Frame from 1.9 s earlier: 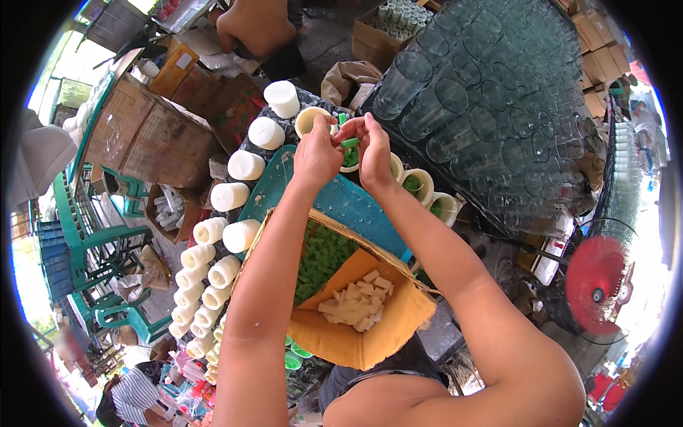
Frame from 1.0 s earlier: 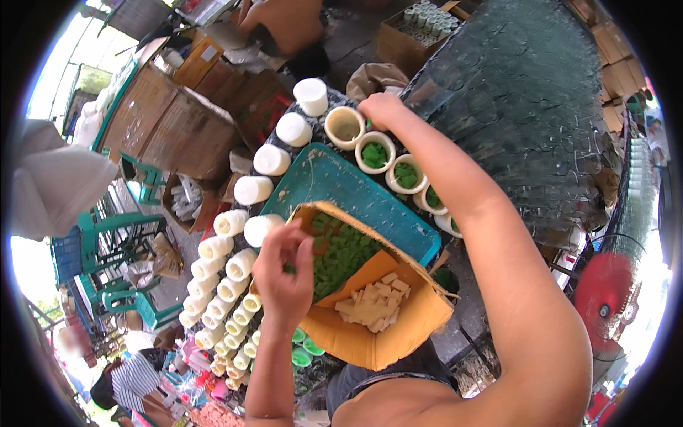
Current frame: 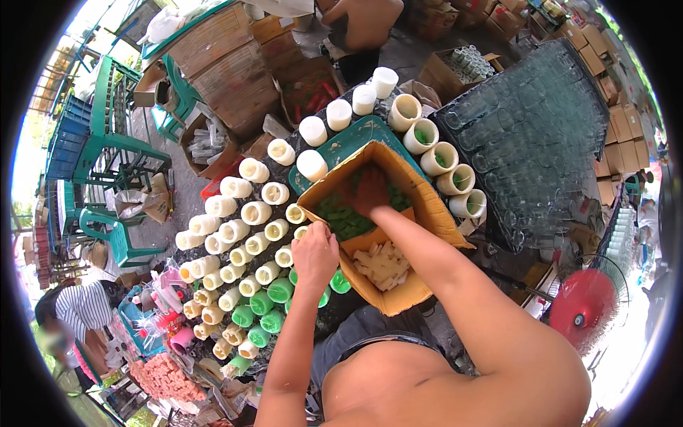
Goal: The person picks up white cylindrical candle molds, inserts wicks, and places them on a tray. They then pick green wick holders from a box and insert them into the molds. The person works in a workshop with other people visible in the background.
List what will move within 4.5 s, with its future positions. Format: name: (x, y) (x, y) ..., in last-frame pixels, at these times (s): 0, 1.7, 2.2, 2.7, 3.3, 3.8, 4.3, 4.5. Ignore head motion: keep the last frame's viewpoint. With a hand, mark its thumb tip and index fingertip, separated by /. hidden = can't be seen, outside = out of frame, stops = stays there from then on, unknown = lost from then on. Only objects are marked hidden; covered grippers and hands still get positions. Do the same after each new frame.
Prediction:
handful of green wax pieces: hidden hidden (347, 207) (347, 208) (428, 97) (423, 95) (414, 94) (413, 98)
left hand: (333, 237)/(324, 235) (330, 238)/(329, 229) (316, 239)/(313, 237) (329, 234)/(326, 234) (359, 199)/(356, 195) (408, 124)/(401, 120) (395, 109)/(392, 108) (395, 107)/(392, 107)
right hand: (341, 188)/(362, 162) (312, 216)/(310, 206) (338, 187)/(330, 196) (336, 185)/(336, 196) (432, 75)/(428, 83) (432, 75)/(427, 84) (422, 74)/(415, 82) (420, 76)/(412, 84)

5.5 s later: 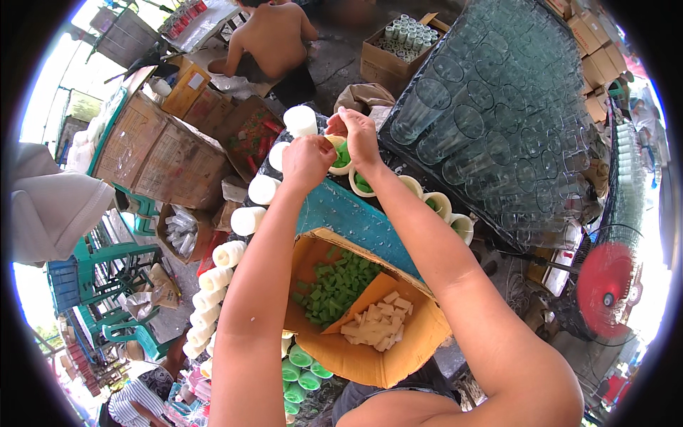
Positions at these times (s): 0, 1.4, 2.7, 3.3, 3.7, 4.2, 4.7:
yellow cardboard box of green and cream wax pieces: (361, 304) (352, 301) outside (392, 413) (381, 352) (352, 351) (345, 342)
left hand: (331, 153)/(327, 151) (343, 343)/(330, 348) outside outside/(405, 425) (395, 368)/(401, 366) (380, 355)/(383, 352) (413, 382)/(408, 381)
right hand: (342, 107)/(331, 124) (412, 272)/(414, 253) outside (401, 421)/(401, 418) (375, 349)/(373, 346) (357, 354)/(356, 350) (410, 356)/(409, 352)

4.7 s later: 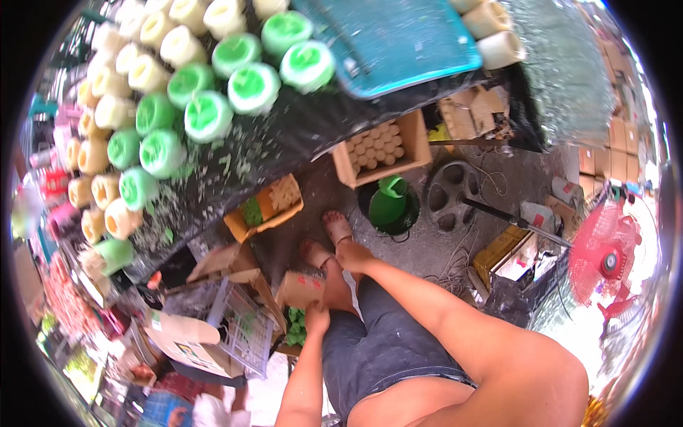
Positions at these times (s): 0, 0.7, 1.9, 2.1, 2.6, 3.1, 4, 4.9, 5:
left hand: (323, 302)/(315, 299) (224, 259)/(225, 251) (523, 238)/(519, 222) (439, 267)/(429, 232) (244, 376)/(236, 354) outside/(267, 421) (357, 423)/(354, 418) outside outside
right hand: (338, 255)/(337, 251) (455, 248)/(452, 248) (515, 295)/(531, 241) (500, 261)/(499, 236) (436, 264)/(422, 255) (269, 381)/(259, 367) (297, 381)/(294, 369) (323, 323)/(327, 315) (323, 330)/(326, 320)

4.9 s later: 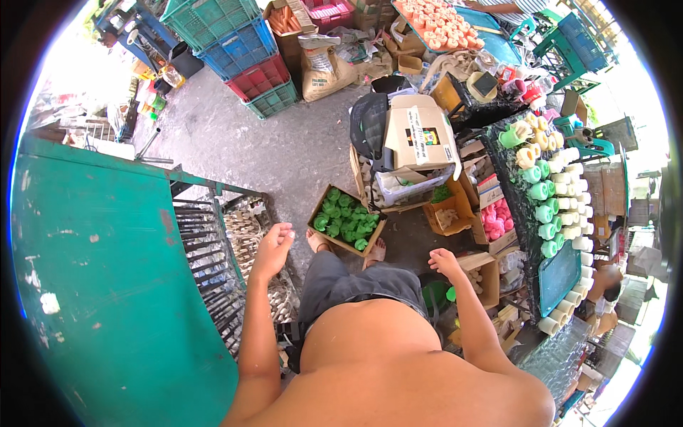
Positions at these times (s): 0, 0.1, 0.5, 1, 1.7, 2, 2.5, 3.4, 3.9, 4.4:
left hand: (291, 233)/(290, 226) (292, 225)/(291, 218) (277, 188)/(278, 183) (265, 184)/(267, 181) (272, 157)/(274, 153) (254, 171)/(254, 168) (220, 121)/(224, 123) (168, 107)/(172, 109) (139, 97)/(144, 100) (110, 111)/(114, 110)
right hand: (430, 253)/(429, 255) (427, 253)/(426, 254) (408, 250)/(407, 251) (395, 248)/(394, 251) (412, 218)/(410, 221) (383, 203)/(382, 208) (263, 107)/(268, 110) outside/(175, 1) (159, 1)/(159, 4) (110, 61)/(111, 63)

